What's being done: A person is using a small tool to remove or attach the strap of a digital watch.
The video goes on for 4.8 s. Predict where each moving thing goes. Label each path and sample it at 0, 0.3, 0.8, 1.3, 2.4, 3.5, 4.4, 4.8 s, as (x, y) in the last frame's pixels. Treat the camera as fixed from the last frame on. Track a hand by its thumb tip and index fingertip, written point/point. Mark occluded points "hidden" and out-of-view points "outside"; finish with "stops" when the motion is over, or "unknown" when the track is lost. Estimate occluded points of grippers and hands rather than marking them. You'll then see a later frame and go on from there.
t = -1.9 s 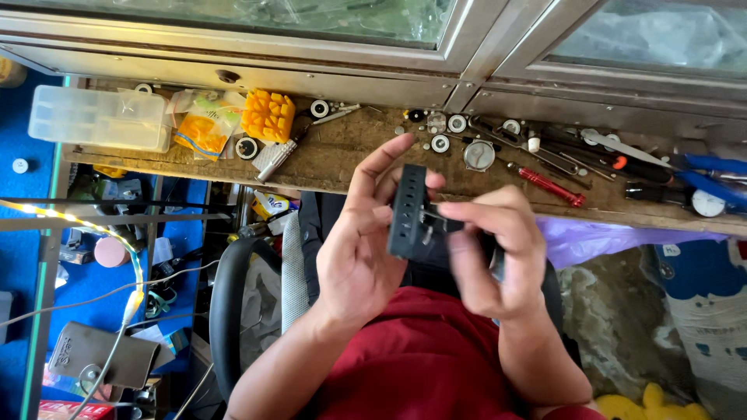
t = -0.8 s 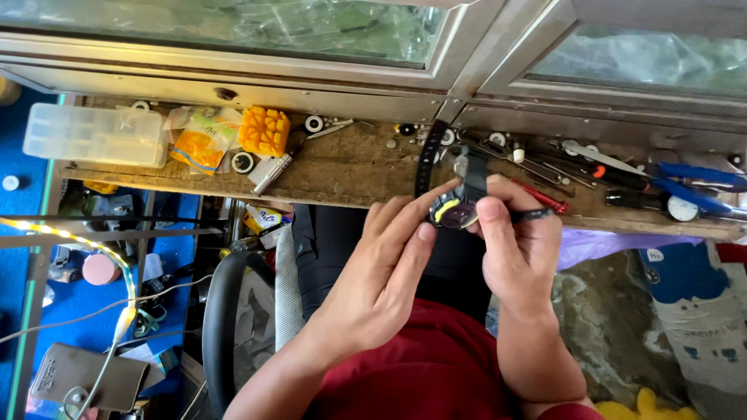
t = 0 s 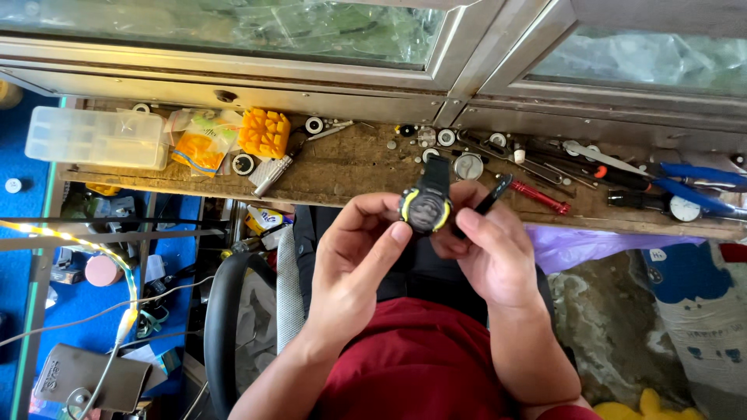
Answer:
black and yellow digital watch: (426, 208) (429, 213) (440, 229) (436, 211) (442, 211) (440, 213) (429, 213) (435, 227)
black tweezers: (488, 201) (482, 198) (484, 200) (496, 203) (509, 207) (493, 211) (488, 224) (494, 267)
left hand: (403, 229)/(405, 206) (405, 233)/(409, 213) (414, 244)/(419, 230) (418, 235)/(410, 195) (426, 240)/(416, 203) (423, 236)/(417, 209) (409, 233)/(407, 219) (391, 226)/(389, 183)
right hand: (466, 216)/(443, 210) (460, 219)/(442, 204) (467, 235)/(437, 207) (463, 220)/(452, 207) (470, 219)/(456, 205) (451, 222)/(444, 206) (434, 232)/(437, 206) (444, 245)/(452, 235)

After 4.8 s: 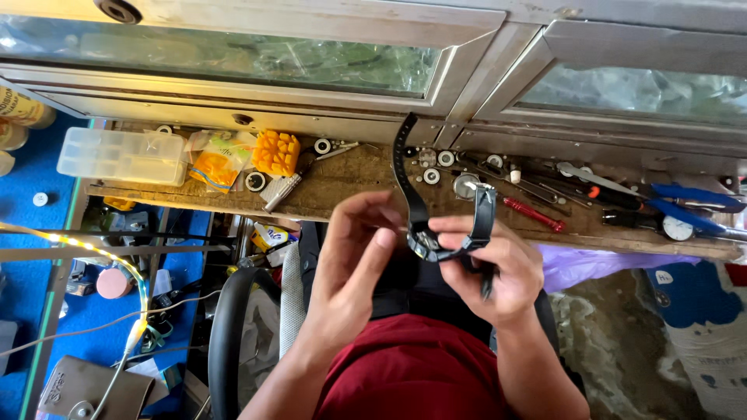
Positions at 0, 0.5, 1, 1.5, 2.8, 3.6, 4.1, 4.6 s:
black and yellow digital watch: (432, 239) (414, 264) (398, 262) (402, 273) (449, 271) stops
black tweezers: (487, 278) (463, 292) (528, 274) (496, 304) (536, 273) (538, 271) (542, 270) (549, 292)
left hand: (390, 237)/(389, 198) (399, 242)/(419, 221) (396, 252)/(415, 211) (402, 265)/(418, 217) (429, 286)/(439, 238) (436, 288)/(447, 242) (438, 286)/(450, 240) (439, 287)/(456, 244)
right hand: (440, 257)/(448, 247) (439, 257)/(427, 255) (539, 283)/(500, 254) (455, 285)/(468, 292) (503, 283)/(515, 279) (516, 283)/(519, 275) (515, 285)/(523, 276) (514, 293)/(531, 296)

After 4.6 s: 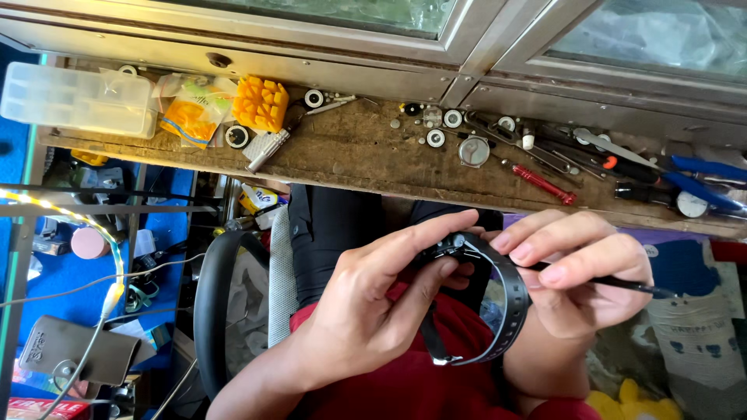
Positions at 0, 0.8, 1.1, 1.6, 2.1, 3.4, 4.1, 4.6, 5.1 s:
black and yellow digital watch: (465, 252) (443, 234) (446, 227) (441, 219) (416, 219) (411, 222) (421, 232) (430, 242) (434, 242)
black tweezers: (572, 274) (509, 302) (512, 296) (532, 268) (494, 306) (499, 289) (501, 294) (517, 303) (527, 297)
left hand: (450, 267)/(472, 218) (419, 234)/(425, 212) (415, 236)/(406, 162) (399, 217)/(414, 184) (393, 217)/(385, 207) (391, 226)/(423, 186) (399, 226)/(430, 188) (422, 245)/(437, 193) (417, 244)/(432, 186)
right hand: (531, 274)/(550, 277) (478, 301)/(506, 293) (464, 266)/(496, 275) (493, 250)/(517, 252) (451, 273)/(467, 282) (452, 257)/(461, 265) (454, 261)/(464, 270) (471, 271)/(492, 280) (608, 293)/(625, 295)

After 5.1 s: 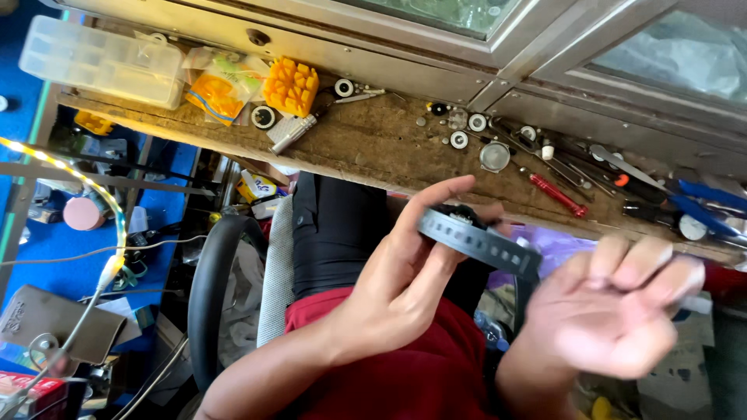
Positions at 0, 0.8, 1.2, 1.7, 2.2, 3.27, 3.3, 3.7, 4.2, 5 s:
black and yellow digital watch: (469, 233) (471, 282) (476, 280) (479, 284) (492, 282) (493, 294) (494, 294) (497, 291) (489, 292) (497, 294)
black tweezers: (550, 296) (576, 286) (582, 276) (592, 276) (592, 272) (606, 290) (606, 290) (594, 275) (603, 284) (595, 263)
left hand: (455, 234)/(470, 180) (473, 271)/(503, 217) (476, 272)/(504, 228) (481, 274)/(505, 230) (499, 272)/(517, 232) (488, 276)/(523, 225) (488, 277)/(523, 226) (473, 272)/(522, 220) (479, 273)/(527, 211) (480, 273)/(530, 219)
right hand: (628, 298)/(643, 302) (531, 282)/(546, 281) (524, 273)/(537, 275) (539, 273)/(551, 274) (534, 272)/(548, 275) (551, 285)/(564, 284) (551, 285)/(564, 284) (540, 280)/(553, 273) (552, 281)/(568, 277) (542, 275)/(557, 268)

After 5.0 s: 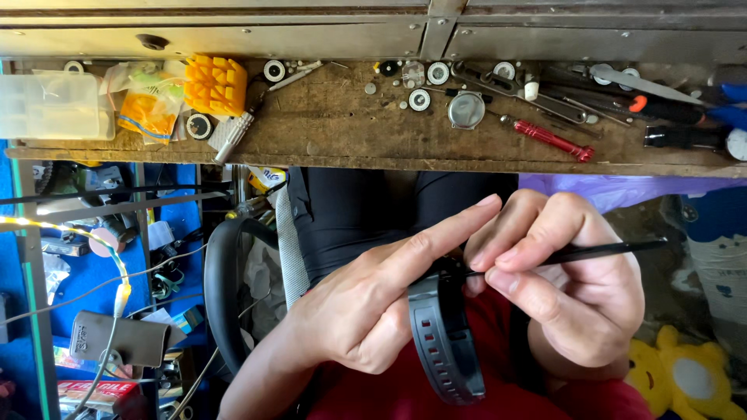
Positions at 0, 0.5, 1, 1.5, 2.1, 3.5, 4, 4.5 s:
black and yellow digital watch: (441, 310) (428, 310) (426, 309) (415, 297) (408, 282) (356, 309) (359, 329) (354, 328)
black tweezers: (563, 255) (573, 283) (562, 312) (547, 273) (587, 210) (475, 362) (469, 368) (485, 357)
left hand: (422, 286)/(477, 209) (436, 288)/(480, 201) (413, 292)/(472, 194) (403, 267)/(454, 171) (395, 261)/(449, 167) (364, 307)/(415, 242) (370, 323)/(425, 254) (370, 323)/(422, 260)
right hand: (501, 274)/(513, 268) (508, 288)/(524, 287) (499, 303)/(517, 305) (476, 276)/(495, 275) (529, 208)/(553, 210) (436, 351)/(456, 346) (421, 343)/(434, 343) (435, 336)/(455, 343)

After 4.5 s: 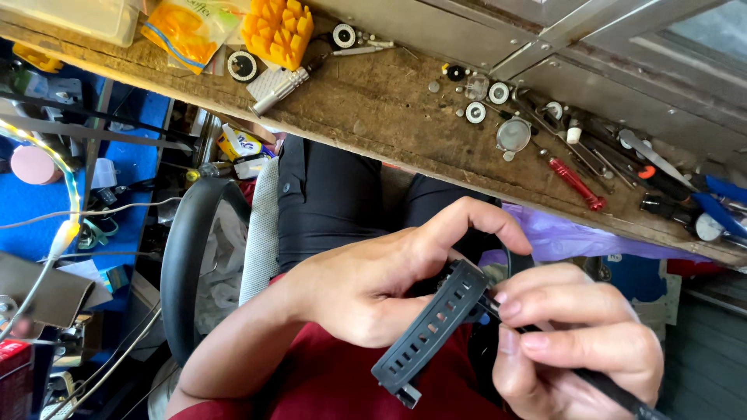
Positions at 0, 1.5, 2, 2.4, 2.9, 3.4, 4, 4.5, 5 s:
black and yellow digital watch: (442, 314) (464, 321) (478, 323) (487, 327) (490, 320) (497, 316) (490, 309) (486, 309) (491, 315)
black tweezers: (567, 363) (568, 387) (582, 380) (593, 374) (598, 362) (612, 345) (597, 334) (601, 352) (608, 361)
left hand: (480, 310)/(523, 258) (499, 304)/(532, 259) (511, 312)/(542, 264) (521, 320)/(553, 263) (513, 310)/(546, 249) (518, 303)/(548, 245) (513, 291)/(539, 246) (499, 271)/(536, 241) (516, 286)/(540, 244)
right hand: (505, 336)/(535, 346) (499, 356)/(530, 370) (520, 377)/(521, 376) (554, 388)/(559, 388) (529, 343)/(572, 349) (530, 326)/(553, 334) (548, 335)/(546, 334) (588, 347)/(535, 337) (608, 374)/(562, 359)

